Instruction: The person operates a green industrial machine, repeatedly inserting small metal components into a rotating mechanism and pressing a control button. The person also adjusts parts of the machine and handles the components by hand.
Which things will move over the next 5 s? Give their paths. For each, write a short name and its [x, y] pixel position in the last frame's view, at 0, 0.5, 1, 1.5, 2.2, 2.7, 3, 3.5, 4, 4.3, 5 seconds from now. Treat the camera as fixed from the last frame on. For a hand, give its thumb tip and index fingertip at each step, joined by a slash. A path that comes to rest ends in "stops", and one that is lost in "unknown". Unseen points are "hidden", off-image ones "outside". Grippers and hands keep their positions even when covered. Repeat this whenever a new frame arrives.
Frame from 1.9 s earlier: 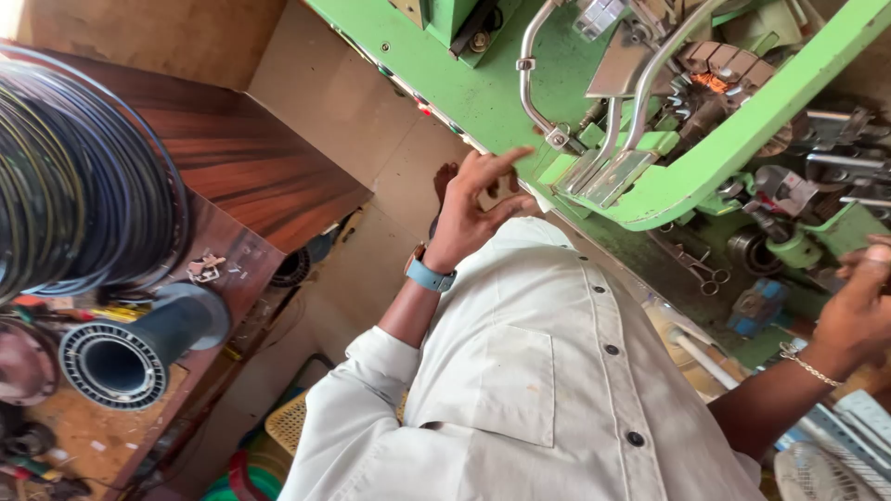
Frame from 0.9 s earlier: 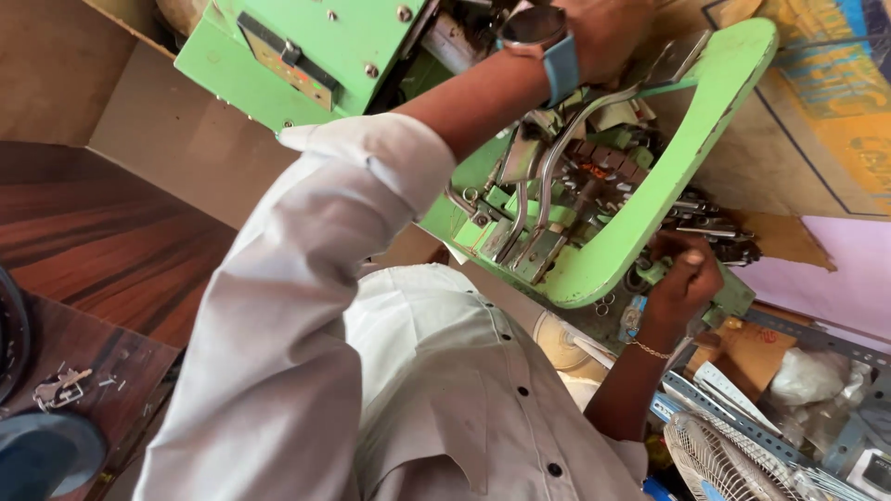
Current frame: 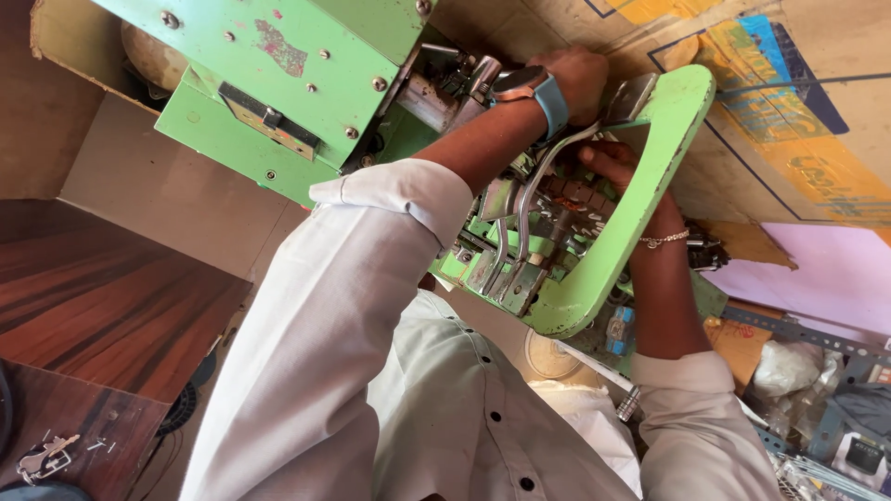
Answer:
slotted stator with copper windings: [581, 199] [576, 209] [587, 202] [607, 218] [602, 219] [609, 218] [598, 202] [599, 202] [579, 198] [586, 211] [598, 205]
curved steel rotating winding arm: [480, 81] [480, 81] [480, 81] [480, 81] [480, 81] [480, 81] [475, 102] [463, 145] [446, 174] [438, 203] [439, 185]
left hand: [579, 111]/[586, 91] [585, 67]/[590, 60] unknown
right hand: [584, 152]/[575, 141] [584, 172]/[586, 169] [631, 185]/[630, 173] [639, 171]/[637, 163] [620, 182]/[626, 153] [628, 193]/[632, 183] [631, 200]/[633, 193] [629, 197]/[629, 182] [610, 195]/[611, 184] [619, 207]/[622, 208] [649, 198]/[639, 181]

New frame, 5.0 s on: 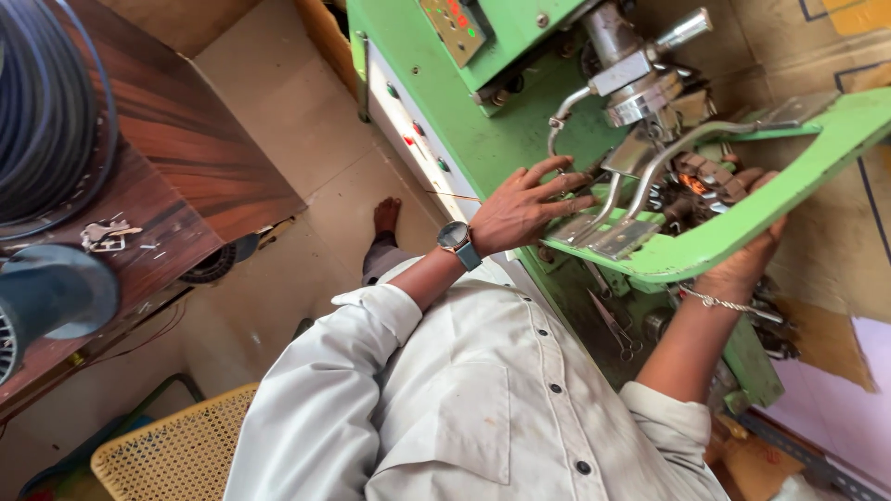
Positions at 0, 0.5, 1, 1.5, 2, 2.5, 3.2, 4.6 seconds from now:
slotted stator with copper windings: [710, 185] [701, 180] [696, 187] [693, 189] [690, 169] [701, 175] [689, 187] [679, 201]
curved steel rotating winding arm: [561, 117] [650, 63] stops
left hand: [551, 225]/[594, 193] [440, 80]/outside [428, 76]/[424, 5] [431, 77]/[423, 7] [435, 70]/outside [430, 70]/outside [433, 68]/[422, 3] [388, 170]/[391, 163]
right hand: [765, 199]/[755, 187] [741, 196]/[746, 187] [732, 204]/[743, 197] [735, 199]/[739, 193] [717, 196]/[709, 185] [750, 190]/[732, 174] [730, 191]/[734, 190] [746, 193]/[747, 175]

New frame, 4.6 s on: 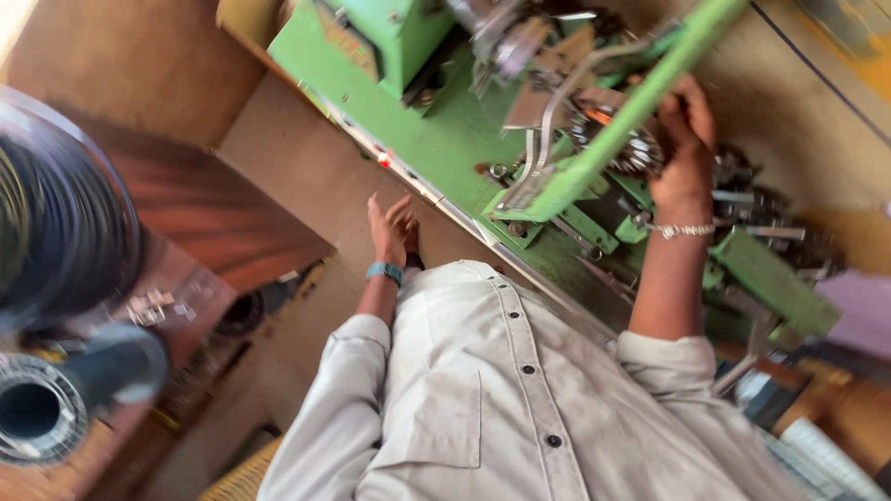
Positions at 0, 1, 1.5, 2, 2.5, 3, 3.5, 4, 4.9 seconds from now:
left hand: [370, 202]/[377, 195] [422, 255]/[421, 252] [429, 255]/[430, 251] [430, 256]/[428, 252] [424, 262]/[422, 258] [644, 292]/[668, 269] [715, 106]/[761, 48] [678, 86]/[671, 99] [659, 102]/[675, 92]
right hand: [668, 101]/[669, 81] [681, 81]/[670, 95] [677, 85]/[664, 101] [683, 89]/[670, 100] [684, 95]/[674, 104] [679, 101]/[678, 109] [680, 94]/[700, 69] [692, 91]/[698, 75] [706, 102]/[717, 106]

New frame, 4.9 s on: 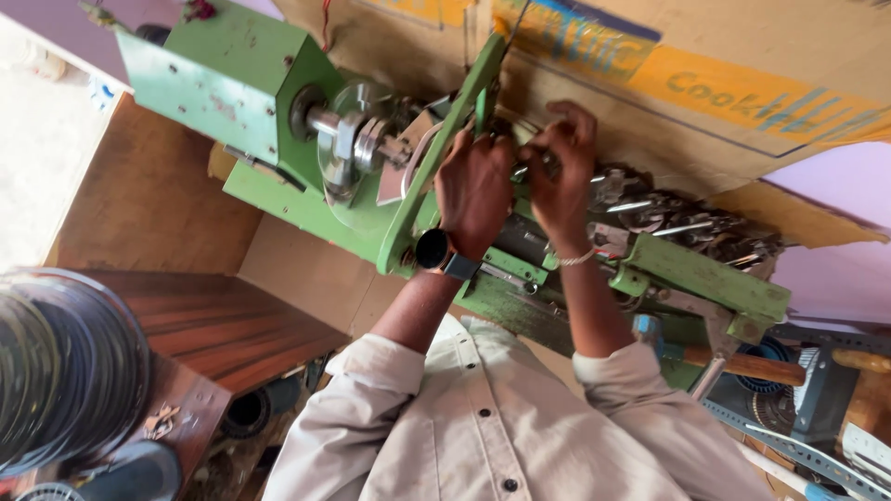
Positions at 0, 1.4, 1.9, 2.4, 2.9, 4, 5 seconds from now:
left hand: [493, 158]/[502, 148] [505, 151]/[511, 143] [512, 151]/[516, 143] [505, 148]/[513, 138] stops

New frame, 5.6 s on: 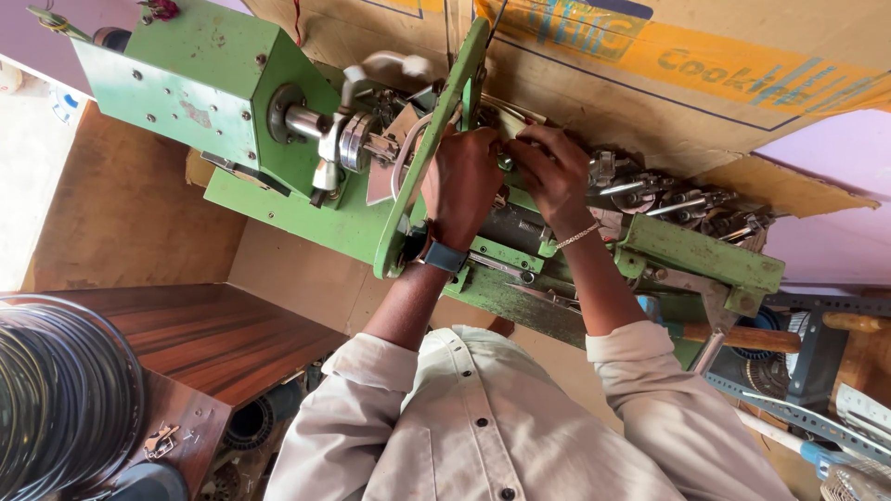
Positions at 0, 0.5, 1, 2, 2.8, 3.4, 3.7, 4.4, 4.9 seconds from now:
slotted stator with copper windings: hidden hidden hidden hidden hidden [466, 173] [476, 166] [497, 189] [497, 189]
curved steel rotating winding arm: [356, 77] [356, 77] [356, 77] [356, 77] [356, 77] [317, 197] [331, 200] [322, 211] [297, 205]
chrome lever handle: [707, 352] [707, 352] [707, 352] [707, 352] [707, 352] [707, 352] [707, 352] [707, 352] [673, 371]
left hand: [491, 146]/[498, 142] [491, 143]/[499, 135] [492, 144]/[503, 133] [492, 140]/[502, 138] [500, 174]/[501, 133] [354, 257]/[350, 236] [349, 276]/[370, 254] [339, 276]/[357, 248] [338, 274]/[351, 240]
right hand: [512, 150]/[511, 142] [510, 134]/[503, 146] [514, 144]/[518, 134] [533, 115]/[521, 118] [516, 142]/[512, 137] [500, 161]/[495, 162] [501, 165]/[495, 157] [567, 191]/[560, 194] [675, 315]/[686, 312]

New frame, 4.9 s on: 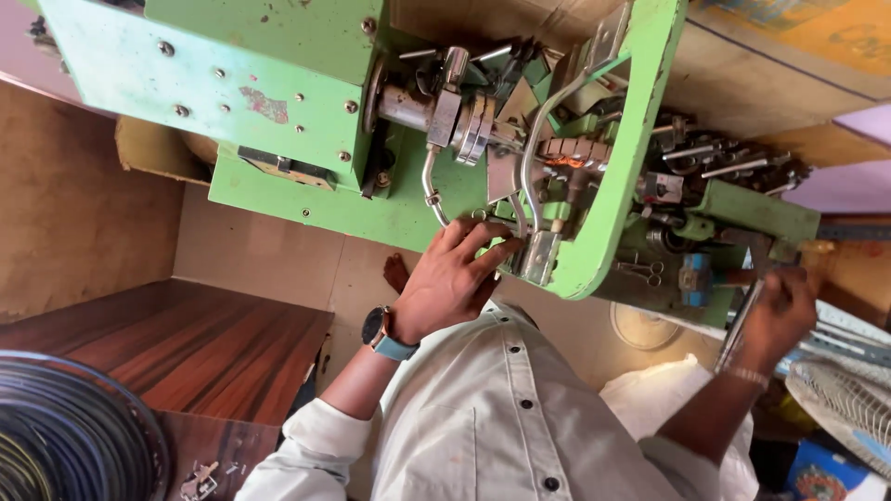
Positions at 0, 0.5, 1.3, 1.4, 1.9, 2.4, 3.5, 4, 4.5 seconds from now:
slotted stator with copper windings: [582, 157] [582, 157] [582, 157] [582, 157] [640, 150] [662, 147] [658, 155] [659, 147] [625, 153]
curved steel rotating winding arm: [432, 195] [482, 192] [483, 197] [486, 198] [466, 201] [476, 198] stops
chrome lever handle: [739, 323] [810, 310] outside stops
left hand: [492, 278]/[521, 239] [534, 268]/[569, 226] [551, 272]/[579, 231] [548, 271]/[581, 231] [505, 268]/[516, 233] [575, 175]/[569, 154] [590, 165]/[593, 158] [594, 164]/[597, 150] [596, 184]/[582, 158]
right hand: [769, 277]/[774, 273] [867, 331]/[854, 334] [876, 155]/[862, 139] [767, 162]/[763, 144] [626, 170]/[622, 148] [647, 154]/[638, 135] [639, 172]/[633, 139] [654, 167]/[646, 131] [781, 169]/[762, 150]

